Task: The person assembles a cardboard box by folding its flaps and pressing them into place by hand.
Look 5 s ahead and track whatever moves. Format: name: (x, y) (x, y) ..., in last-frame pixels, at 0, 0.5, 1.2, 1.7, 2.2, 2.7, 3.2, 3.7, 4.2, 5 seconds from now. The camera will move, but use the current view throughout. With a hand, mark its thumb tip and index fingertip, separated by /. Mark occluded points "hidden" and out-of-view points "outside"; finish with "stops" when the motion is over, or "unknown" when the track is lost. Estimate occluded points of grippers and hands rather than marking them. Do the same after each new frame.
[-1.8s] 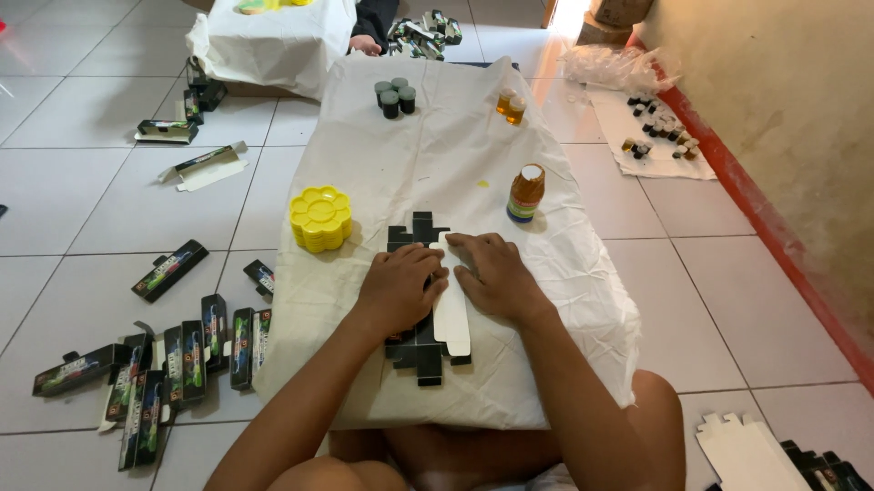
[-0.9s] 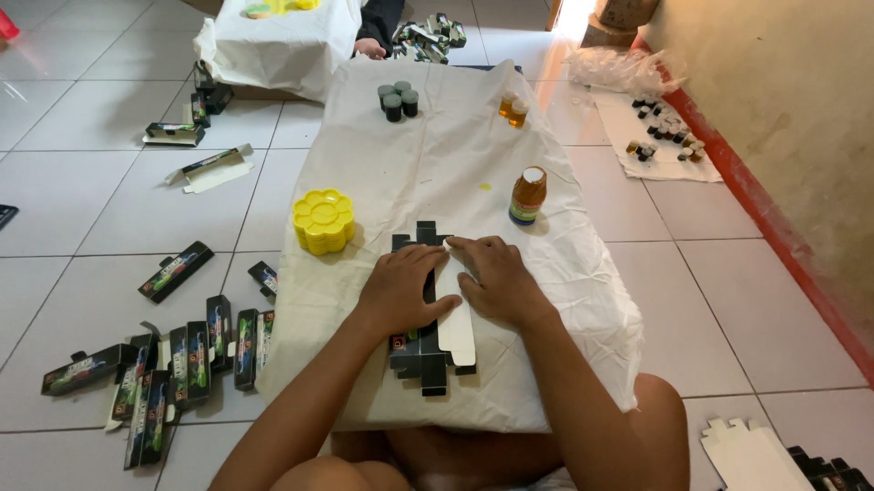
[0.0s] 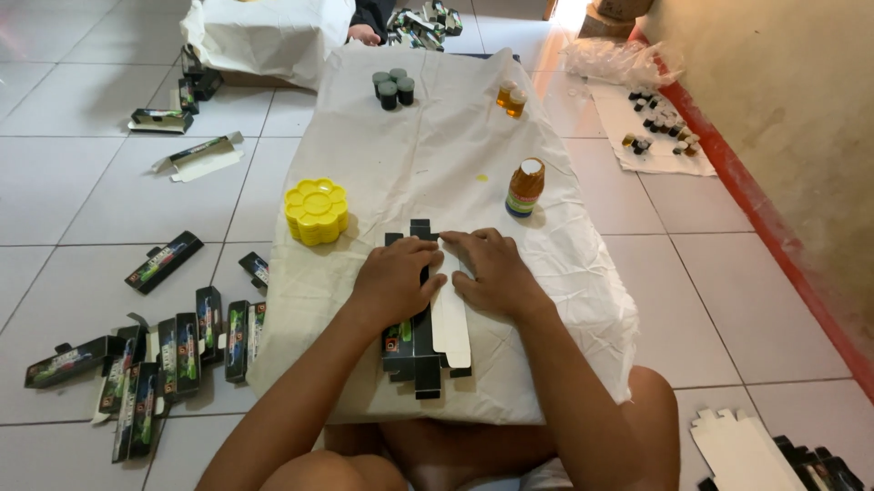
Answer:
flat black and white cardboard box: (426, 307) (431, 312) (429, 311) (429, 310) (433, 305) (430, 289) stops
left hand: (443, 276)/(441, 259) (445, 277)/(441, 263) (442, 270)/(441, 255) (460, 292)/(441, 252) (457, 303)/(448, 264) (450, 289)/(448, 252) (459, 303)/(446, 257) (457, 306)/(446, 259) (465, 328)/(449, 264) (452, 298)/(451, 273)

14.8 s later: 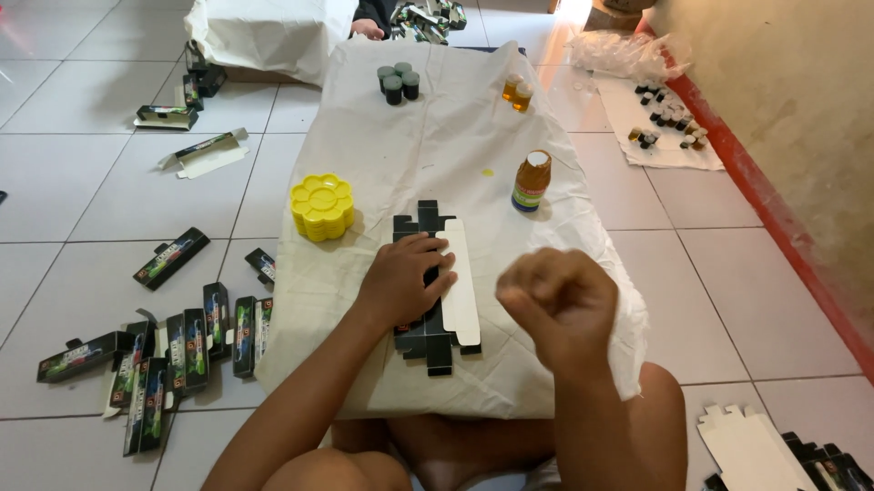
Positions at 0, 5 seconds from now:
left hand: (451, 275)/(452, 265) (463, 296)/(455, 265)
right hand: (503, 304)/(540, 298) (586, 408)/(588, 429)

